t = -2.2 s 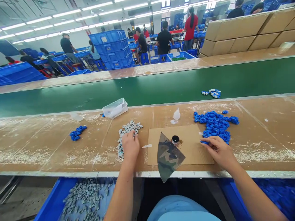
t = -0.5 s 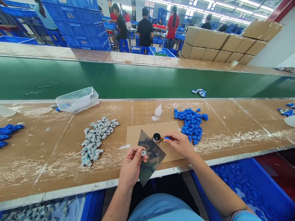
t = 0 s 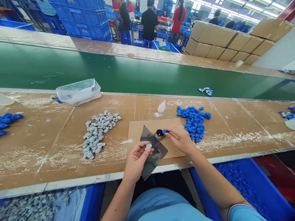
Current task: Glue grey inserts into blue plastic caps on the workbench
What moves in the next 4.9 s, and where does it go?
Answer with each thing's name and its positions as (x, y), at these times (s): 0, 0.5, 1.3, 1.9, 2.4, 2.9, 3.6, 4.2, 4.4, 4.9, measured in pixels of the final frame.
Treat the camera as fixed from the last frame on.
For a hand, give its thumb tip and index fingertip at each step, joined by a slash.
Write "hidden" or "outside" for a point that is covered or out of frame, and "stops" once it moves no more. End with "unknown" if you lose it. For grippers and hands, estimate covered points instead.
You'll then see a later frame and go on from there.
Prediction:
blue plastic cap: (165, 131) (163, 133) (166, 131) (159, 148) (160, 150) (142, 117) (140, 112) stops
grey plastic insert: (149, 147) (149, 146) (151, 146) (155, 150) (157, 153) (139, 118) (137, 112) stops
blue plastic cap: hidden hidden hidden hidden hidden hidden (184, 137) (170, 134) (166, 132) (165, 132)
grey plastic insert: hidden hidden hidden hidden hidden hidden hidden (123, 126) (137, 140) (147, 145)
left hand: (151, 148)/(148, 144) (151, 148)/(150, 143) (152, 148)/(151, 143) (157, 151)/(156, 144) (158, 153)/(156, 145) (140, 119)/(138, 117) (112, 126)/(115, 125) (126, 127)/(125, 123) (137, 138)/(136, 135) (147, 145)/(148, 142)
right hand: (166, 133)/(163, 130) (166, 133)/(161, 131) (166, 132)/(164, 129) (161, 150)/(157, 146) (161, 153)/(159, 150) (186, 134)/(185, 132) (185, 138)/(181, 135) (169, 135)/(167, 131) (167, 134)/(163, 131) (166, 133)/(162, 131)

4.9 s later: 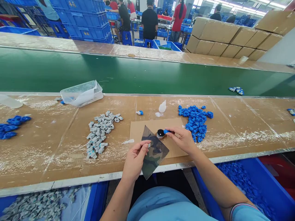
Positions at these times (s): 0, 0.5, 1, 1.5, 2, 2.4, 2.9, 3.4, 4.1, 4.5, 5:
blue plastic cap: (166, 131) (165, 135) (160, 145) (161, 142) (141, 117) stops
grey plastic insert: (148, 145) (155, 144) (157, 147) (157, 145) (137, 116) stops
blue plastic cap: hidden hidden hidden hidden hidden (185, 125) (177, 133) (170, 131) (166, 132) (166, 132) (164, 136)
grey plastic insert: hidden hidden hidden hidden hidden hidden (138, 133) (148, 143) (149, 144) (150, 144) (152, 143)
left hand: (149, 144)/(150, 142) (157, 146)/(156, 140) (159, 149)/(157, 142) (159, 145)/(155, 138) (138, 120)/(137, 116) (121, 119)/(124, 119) (141, 134)/(139, 130) (149, 144)/(150, 140) (150, 145)/(151, 141) (150, 145)/(151, 141) (152, 145)/(151, 139)
right hand: (167, 133)/(163, 131) (165, 137)/(162, 134) (162, 146)/(159, 143) (163, 145)/(160, 140) (186, 126)/(186, 126) (185, 126)/(184, 124) (172, 135)/(170, 132) (172, 132)/(165, 129) (167, 134)/(164, 130) (167, 134)/(164, 131) (165, 140)/(163, 136)

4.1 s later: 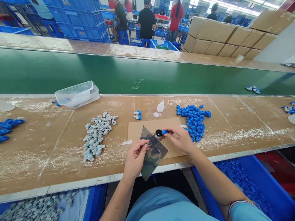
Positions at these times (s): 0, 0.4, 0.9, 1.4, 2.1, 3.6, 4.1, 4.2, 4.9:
blue plastic cap: (164, 132) (164, 132) (163, 137) (158, 148) (133, 116) (131, 111) stops
grey plastic insert: (147, 144) (148, 145) (150, 144) (154, 150) (130, 117) (128, 112) stops
blue plastic cap: hidden hidden hidden hidden (185, 129) (167, 135) (165, 133) stops
grey plastic insert: hidden hidden hidden hidden hidden (141, 144) (149, 144) stops
left hand: (148, 145)/(149, 142) (148, 146)/(149, 142) (150, 146)/(149, 139) (155, 151)/(154, 143) (133, 118)/(131, 116) (145, 145)/(142, 141) (150, 147)/(147, 145) stops
right hand: (165, 134)/(163, 131) (165, 134)/(162, 131) (163, 140)/(161, 136) (160, 150)/(158, 147) (185, 131)/(182, 127) (168, 137)/(162, 133) (165, 135)/(162, 131) stops

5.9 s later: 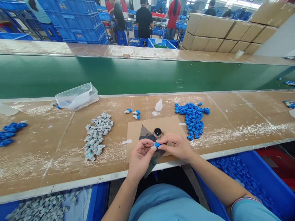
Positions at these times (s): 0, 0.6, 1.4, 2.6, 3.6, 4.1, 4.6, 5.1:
blue plastic cap: (157, 145) (137, 122) (135, 114) stops
grey plastic insert: (154, 148) (133, 123) (132, 116) stops
blue plastic cap: hidden (189, 135) (174, 133) (162, 133) (156, 144) (156, 145) (157, 149) (157, 154)
grey plastic insert: hidden hidden hidden (150, 143) (153, 147) (153, 148) (153, 151) (153, 157)
left hand: (155, 147)/(152, 144) (139, 124)/(135, 121) (112, 124)/(115, 121) (151, 146)/(149, 142) (153, 147)/(150, 142) (154, 148)/(151, 144) (155, 151)/(153, 148) (153, 158)/(156, 155)
right hand: (159, 147)/(157, 143) (188, 136)/(187, 136) (176, 134)/(172, 132) (164, 136)/(161, 132) (159, 146)/(157, 145) (160, 148)/(158, 146) (160, 151)/(158, 149) (160, 157)/(157, 153)

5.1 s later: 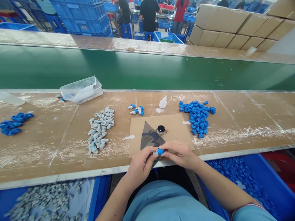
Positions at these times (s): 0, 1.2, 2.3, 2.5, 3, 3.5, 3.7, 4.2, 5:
blue plastic cap: (160, 152) (162, 154) (163, 156) (151, 142) (135, 111) stops
grey plastic insert: (156, 153) (157, 157) (160, 158) (146, 144) (134, 115) stops
blue plastic cap: hidden hidden hidden hidden hidden hidden hidden (182, 136) (169, 129)
grey plastic insert: hidden hidden hidden hidden hidden hidden hidden (103, 146) (148, 140)
left hand: (155, 155)/(159, 152) (158, 158)/(162, 157) (163, 161)/(163, 159) (147, 144)/(149, 143) (132, 122)/(129, 115) (136, 126)/(132, 118) (124, 139)/(123, 135) (104, 146)/(104, 142) (151, 142)/(148, 138)
right hand: (162, 154)/(160, 150) (167, 158)/(160, 151) (169, 159)/(164, 156) (175, 149)/(168, 146) (190, 138)/(186, 136) (200, 137)/(198, 134) (196, 136)/(195, 135) (180, 139)/(179, 135) (169, 132)/(164, 128)

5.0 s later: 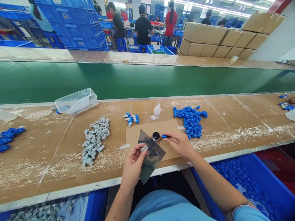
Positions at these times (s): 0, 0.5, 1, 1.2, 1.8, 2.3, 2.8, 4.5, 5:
blue plastic cap: (164, 136) (160, 135) (160, 136) (160, 138) (153, 152) (153, 153) (154, 151) hidden hidden
grey plastic insert: (144, 149) (144, 150) (145, 149) (145, 148) (150, 155) (150, 156) (150, 154) hidden hidden
left hand: (147, 151)/(144, 146) (147, 151)/(145, 147) (146, 151)/(144, 147) (144, 150)/(144, 146) (153, 156)/(151, 152) (153, 156)/(152, 153) (154, 153)/(152, 153) unknown
right hand: (165, 139)/(160, 135) (162, 136)/(158, 134) (163, 136)/(158, 134) (161, 140)/(158, 137) (155, 154)/(152, 151) (154, 155)/(152, 152) (154, 154)/(151, 150) (181, 139)/(181, 134) unknown

